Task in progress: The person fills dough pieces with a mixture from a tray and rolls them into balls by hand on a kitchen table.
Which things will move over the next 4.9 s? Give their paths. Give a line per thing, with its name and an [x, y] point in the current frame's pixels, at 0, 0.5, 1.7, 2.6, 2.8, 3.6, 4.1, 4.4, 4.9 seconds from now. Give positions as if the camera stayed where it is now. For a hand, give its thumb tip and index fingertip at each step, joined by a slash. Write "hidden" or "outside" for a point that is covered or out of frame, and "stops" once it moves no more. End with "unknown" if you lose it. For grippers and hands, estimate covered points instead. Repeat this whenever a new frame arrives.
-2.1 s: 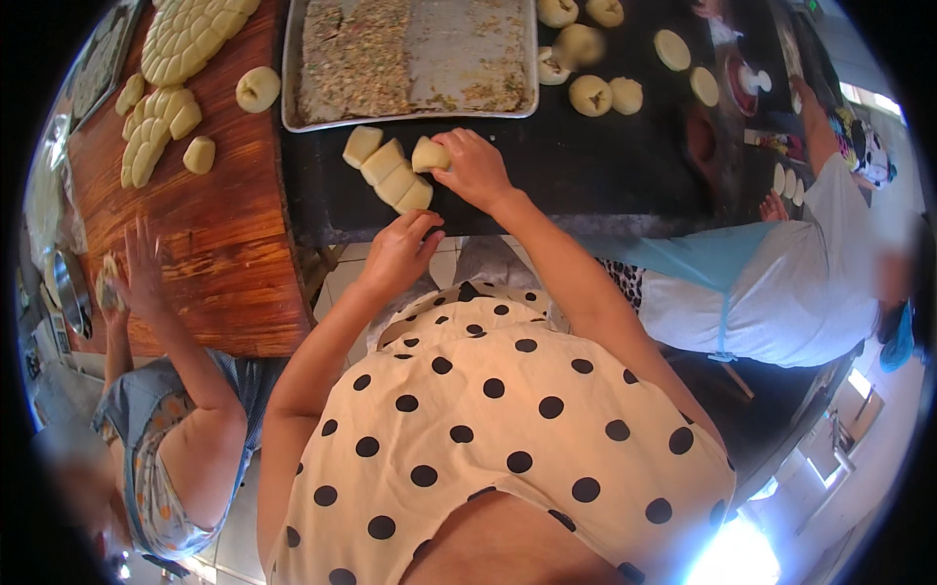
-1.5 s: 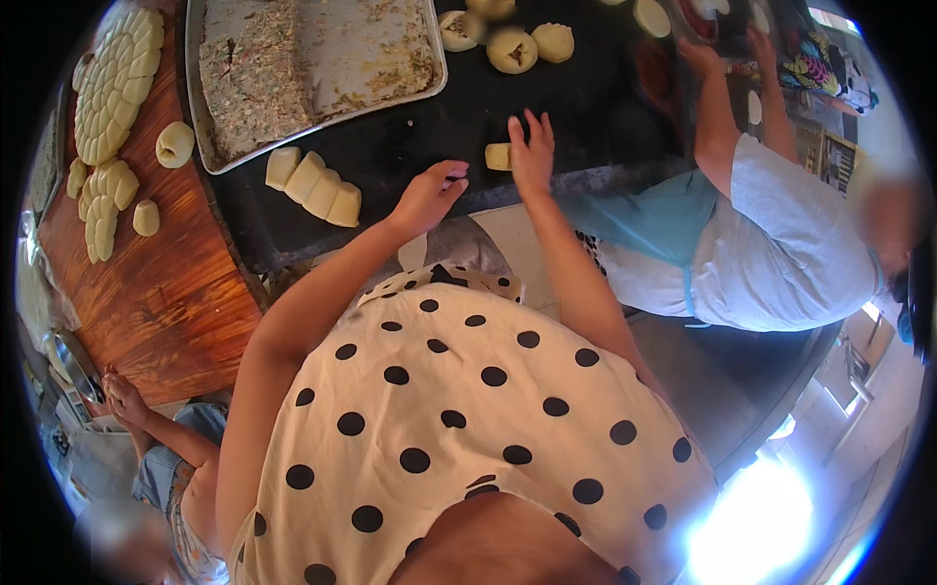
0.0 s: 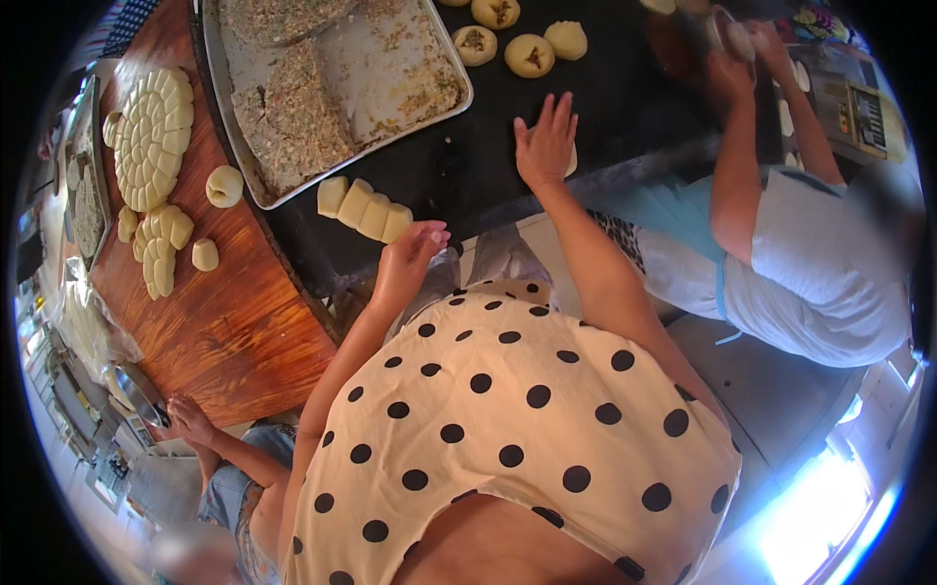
pale dough piece: [564, 159] [542, 151] [429, 172] [406, 194] [365, 178] [356, 216] [365, 209] [362, 179] [352, 101]
chunk of speckled filling: hidden hidden hidden hidden hidden [327, 52] [344, 60] [353, 54] [361, 99]
left hand: [436, 234]/[442, 227] [420, 254]/[425, 247] [415, 252]/[419, 236] [384, 176]/[413, 165] [340, 177]/[364, 159] [332, 214]/[354, 195] [341, 204]/[364, 188] [336, 177]/[358, 162] [342, 79]/[355, 71]
right hand: [518, 120]/[550, 95] [558, 131]/[590, 117] [437, 194]/[421, 180] [416, 178]/[410, 157] [387, 74]/[386, 74] [323, 30]/[346, 30] [355, 68]/[349, 41] [357, 72]/[348, 36] [373, 117]/[345, 71]

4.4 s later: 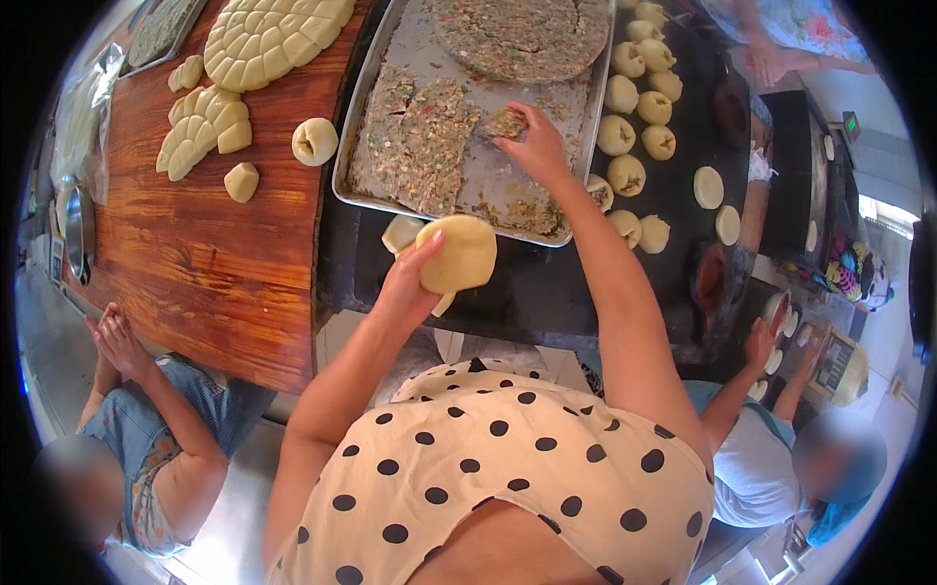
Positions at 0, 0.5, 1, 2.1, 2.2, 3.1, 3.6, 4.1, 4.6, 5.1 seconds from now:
pale dough piece: [458, 253] [509, 195] [552, 183] [497, 184] [505, 181] [526, 176] [520, 192] [526, 186] [534, 184] [557, 204]
chunk of speckled filling: [507, 124] [516, 197] [560, 188] [500, 185] [509, 179] [531, 174] [523, 190] [531, 188] [539, 186] [564, 208]
left hand: [437, 233]/[454, 227] [514, 167]/[519, 162] [561, 174]/[558, 163] [479, 121]/[514, 157] [471, 119]/[514, 153] [522, 123]/[535, 149] [523, 140]/[533, 161] [522, 157]/[534, 159] [528, 161]/[540, 156] [566, 184]/[563, 162]
right hand: [497, 141]/[512, 103] [508, 216]/[521, 163] [589, 169]/[567, 155] [526, 150]/[511, 147] [537, 147]/[520, 142] [564, 153]/[542, 145] [559, 164]/[530, 152] [546, 162]/[541, 145] [495, 211]/[571, 140] [516, 218]/[568, 155]

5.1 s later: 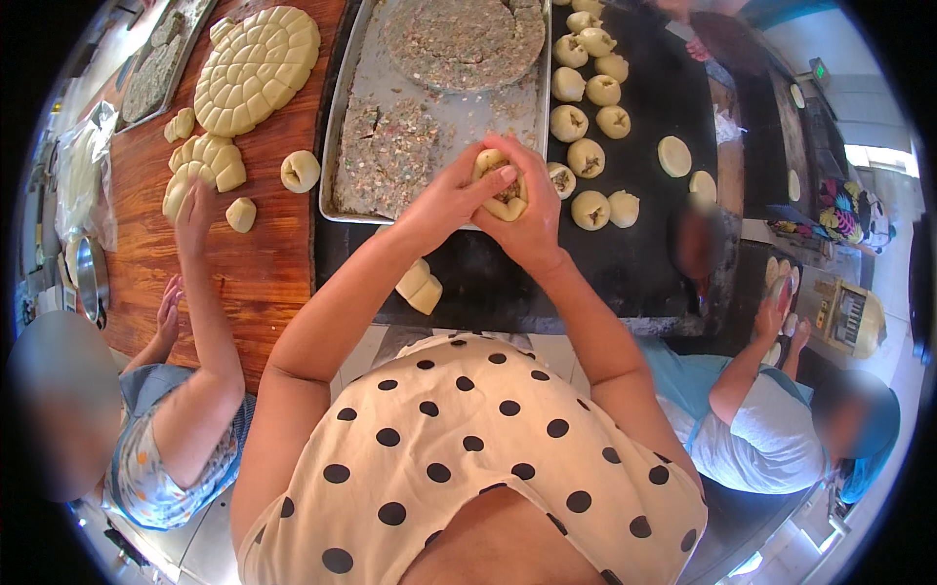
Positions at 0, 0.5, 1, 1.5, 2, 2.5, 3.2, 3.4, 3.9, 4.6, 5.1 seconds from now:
pale dough piece: [501, 184] [503, 188] [503, 195] [468, 195] [463, 204] [421, 201] [396, 193] [380, 207] [416, 215] [471, 228] [625, 166]
filled dough ball: [300, 171] [300, 171] [300, 171] [300, 171] [300, 171] [300, 171] [300, 171] [300, 171] [304, 176] [456, 170] [656, 148]
filled dough ball: hidden [270, 137] [270, 137] [270, 137] [270, 137] [270, 137] [270, 137] [270, 137] [298, 127] [347, 113] [654, 109]
left hand: [502, 165]/[505, 149] [504, 168]/[512, 158] [487, 162]/[507, 148] [405, 141]/[476, 142] [405, 145]/[471, 140] [403, 157]/[448, 147] [340, 171]/[375, 167] [279, 162]/[269, 147] [285, 152]/[289, 115] [364, 130]/[355, 88] [654, 134]/[661, 92]
right hand: [468, 203]/[499, 139] [479, 198]/[515, 142] [474, 186]/[489, 151] [438, 188]/[451, 160] [435, 196]/[446, 174] [395, 192]/[402, 162] [383, 142]/[372, 136] [330, 183]/[338, 147] [315, 197]/[297, 155] [444, 179]/[457, 151] [644, 145]/[668, 151]

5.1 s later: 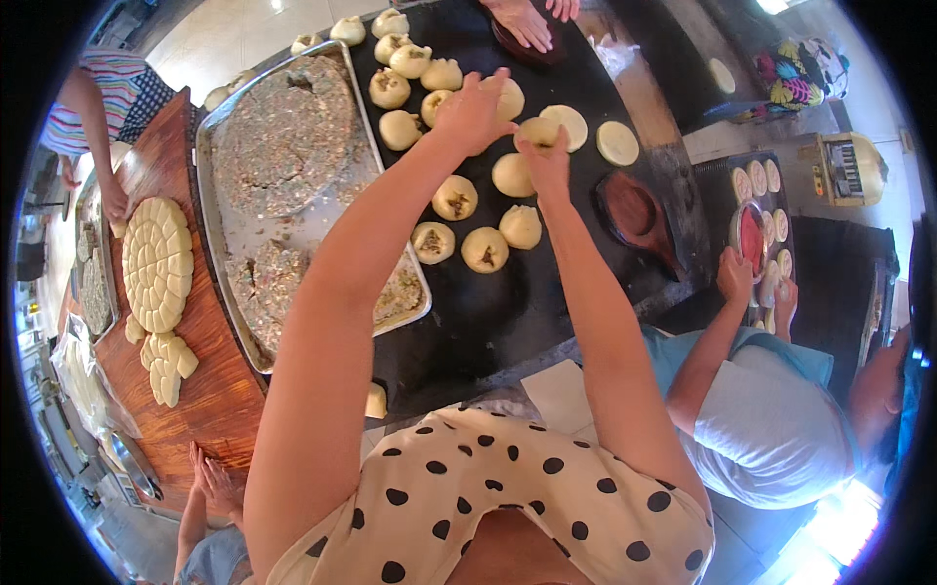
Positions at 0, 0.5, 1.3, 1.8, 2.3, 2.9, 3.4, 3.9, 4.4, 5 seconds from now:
pale dough piece: [375, 402] [375, 402] [375, 402] [398, 394] [440, 364] [438, 363] [457, 360] [438, 355] [432, 378] [359, 402]
left hand: [516, 130]/[501, 77] [337, 316]/[338, 305] [376, 406]/[380, 404] [387, 407]/[403, 409] [442, 372]/[448, 354] [413, 376]/[422, 367] [408, 387]/[417, 379] [407, 381]/[417, 376] [394, 365]/[406, 355] [348, 388]/[366, 373]
right hand: [520, 143]/[556, 130] [476, 297]/[473, 283] [399, 405]/[393, 375] [402, 396]/[423, 376] [445, 316]/[475, 296] [426, 311]/[459, 286] [411, 333]/[433, 301] [445, 330]/[463, 302] [444, 378]/[454, 362] [299, 234]/[312, 230]

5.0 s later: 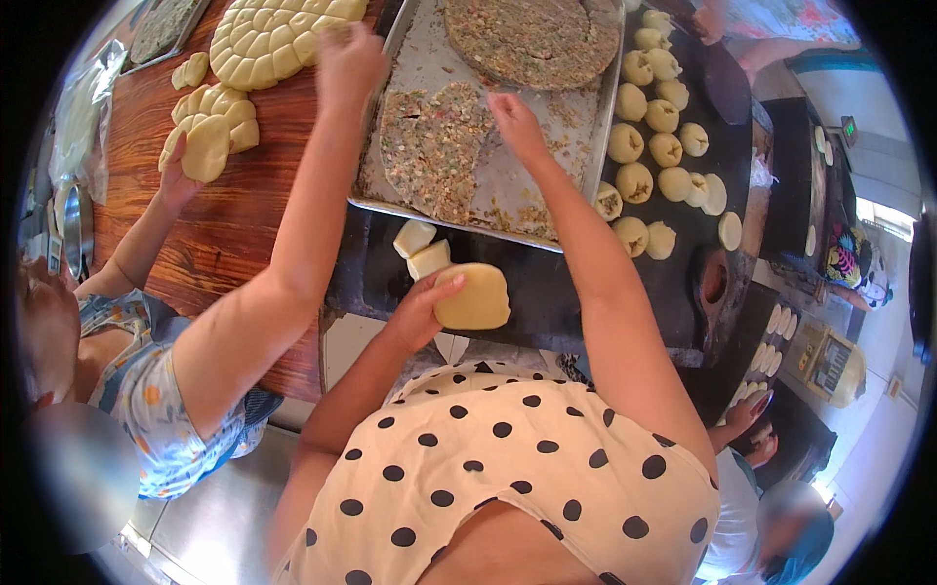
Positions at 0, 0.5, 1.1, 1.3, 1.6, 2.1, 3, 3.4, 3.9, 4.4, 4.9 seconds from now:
pale dough piece: [471, 297] [459, 287] [478, 226] [512, 203] [517, 206] [548, 236] [555, 229] [582, 221] [560, 221] [583, 224] [569, 224]
chunk of speckled filling: [480, 123] [498, 136] [529, 154] [510, 192] [522, 204] [552, 236] [556, 229] [582, 221] [549, 221] [582, 224] [564, 219]
left hand: [459, 277]/[477, 271] [452, 272]/[468, 263] [460, 202]/[482, 197] [473, 168]/[516, 169] [511, 179]/[524, 169] [555, 213]/[555, 197] [560, 187]/[566, 192] [560, 163]/[595, 184] [541, 173]/[562, 178] [566, 163]/[586, 176] [552, 159]/[574, 180]
right hand: [487, 101]/[491, 106] [509, 146]/[524, 127] [524, 175]/[539, 136] [520, 211]/[538, 162] [537, 211]/[541, 176] [597, 213]/[573, 194] [591, 206]/[573, 186] [614, 194]/[593, 176] [587, 199]/[589, 171] [620, 201]/[610, 181] [610, 204]/[604, 170]

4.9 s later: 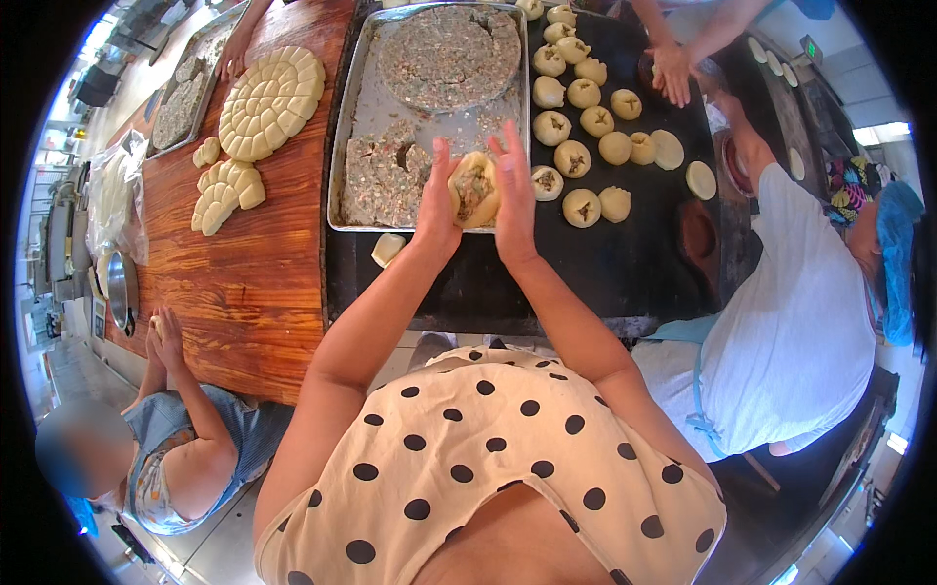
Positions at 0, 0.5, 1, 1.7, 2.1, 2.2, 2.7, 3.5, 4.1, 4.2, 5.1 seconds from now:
pale dough piece: [474, 190] [480, 188] [470, 199] [474, 181] [482, 206] [479, 216] [502, 228] [521, 241] [541, 263] [554, 259] [546, 249]
chunk of speckled filling: [473, 189] [479, 185] [472, 198] [476, 180] [489, 209] [486, 218] hidden hidden hidden hidden hidden
left hand: [446, 144]/[482, 160] [456, 155]/[479, 156] [452, 141]/[476, 158] [444, 144]/[480, 152] [486, 189]/[495, 177] [492, 207]/[497, 185] [479, 188]/[499, 179] [485, 186]/[525, 183] [528, 193]/[563, 199] [525, 193]/[567, 192] [532, 205]/[550, 208]
right hand: [496, 160]/[491, 139] [495, 157]/[483, 150] [501, 164]/[473, 164] [449, 215]/[493, 147] [453, 231]/[486, 159] [454, 233]/[479, 165] [483, 204]/[484, 179] [491, 230]/[496, 224] [532, 256]/[548, 236] [557, 244]/[575, 223] [560, 238]/[563, 210]

